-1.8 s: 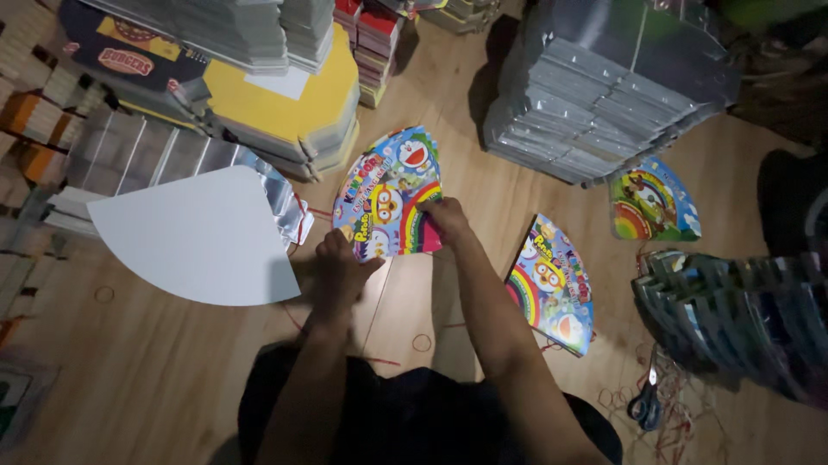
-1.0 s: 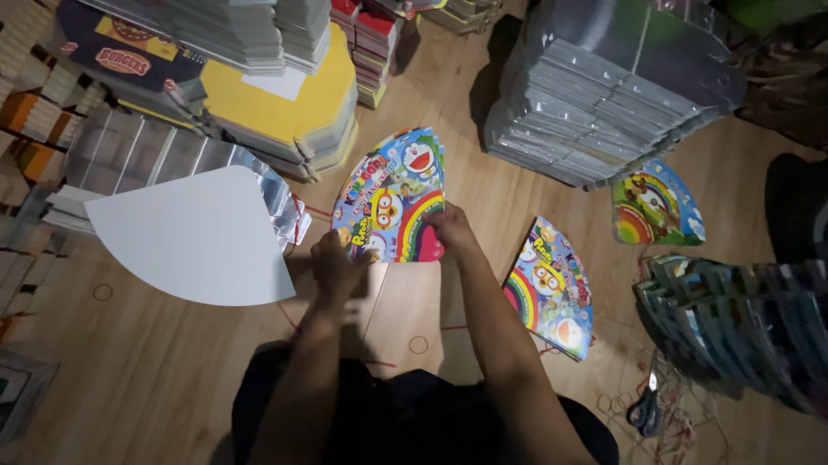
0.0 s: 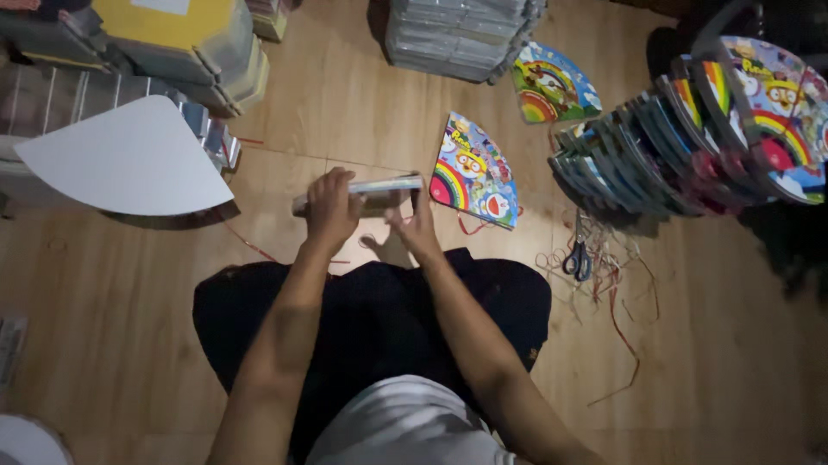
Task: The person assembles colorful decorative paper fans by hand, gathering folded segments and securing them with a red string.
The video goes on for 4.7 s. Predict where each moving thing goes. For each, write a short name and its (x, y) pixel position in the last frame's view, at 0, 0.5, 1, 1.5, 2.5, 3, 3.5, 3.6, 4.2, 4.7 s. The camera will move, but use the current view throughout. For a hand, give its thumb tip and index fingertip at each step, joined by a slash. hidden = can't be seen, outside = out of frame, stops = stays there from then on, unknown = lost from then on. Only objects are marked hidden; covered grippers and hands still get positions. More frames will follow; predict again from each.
stack of colorful fan-shaped cards: (365, 194) (383, 213) (381, 206) (379, 192) (392, 206) (387, 205) (391, 206) stops
left hand: (361, 199)/(351, 174) (372, 217)/(368, 197) (372, 209)/(357, 182) (402, 208)/(392, 180) (401, 217)/(398, 189) (405, 220)/(391, 184) (405, 222)/(396, 186) stops
right hand: (391, 210)/(420, 174) (415, 225)/(424, 186) (409, 224)/(414, 214) (395, 218)/(406, 217) (398, 241)/(397, 225) (411, 227)/(406, 222) (416, 230)/(409, 226) stops

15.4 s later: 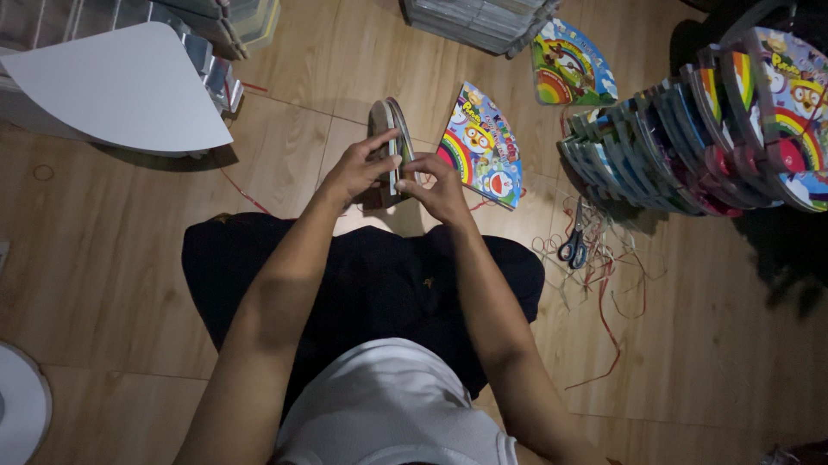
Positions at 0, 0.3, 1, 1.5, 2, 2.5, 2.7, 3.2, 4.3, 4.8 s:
small batch of blue and pink fan-shaped cards: hidden hidden hidden hidden hidden (409, 149) (420, 152) (426, 165) (429, 172) (429, 172)
right hand: (401, 187)/(407, 172) (411, 177)/(409, 168) (408, 179)/(407, 170) (412, 177)/(409, 169) (413, 176)/(408, 169) (422, 175)/(426, 147) (442, 181)/(455, 155) (473, 191)/(492, 175) (403, 180)/(402, 167) (407, 173)/(401, 166)

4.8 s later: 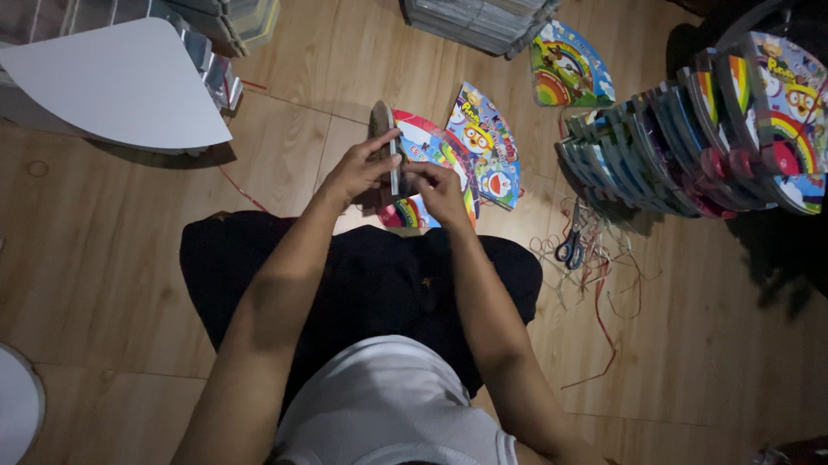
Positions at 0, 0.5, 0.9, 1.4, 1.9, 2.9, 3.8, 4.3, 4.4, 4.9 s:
right hand: (409, 176)/(404, 169) (413, 178)/(402, 169) (405, 184)/(404, 178) (401, 186)/(404, 178) (398, 187)/(404, 178) (398, 189)/(406, 174) (408, 179)/(407, 175) (405, 178)/(404, 172) (399, 186)/(406, 173) (398, 187)/(404, 174)

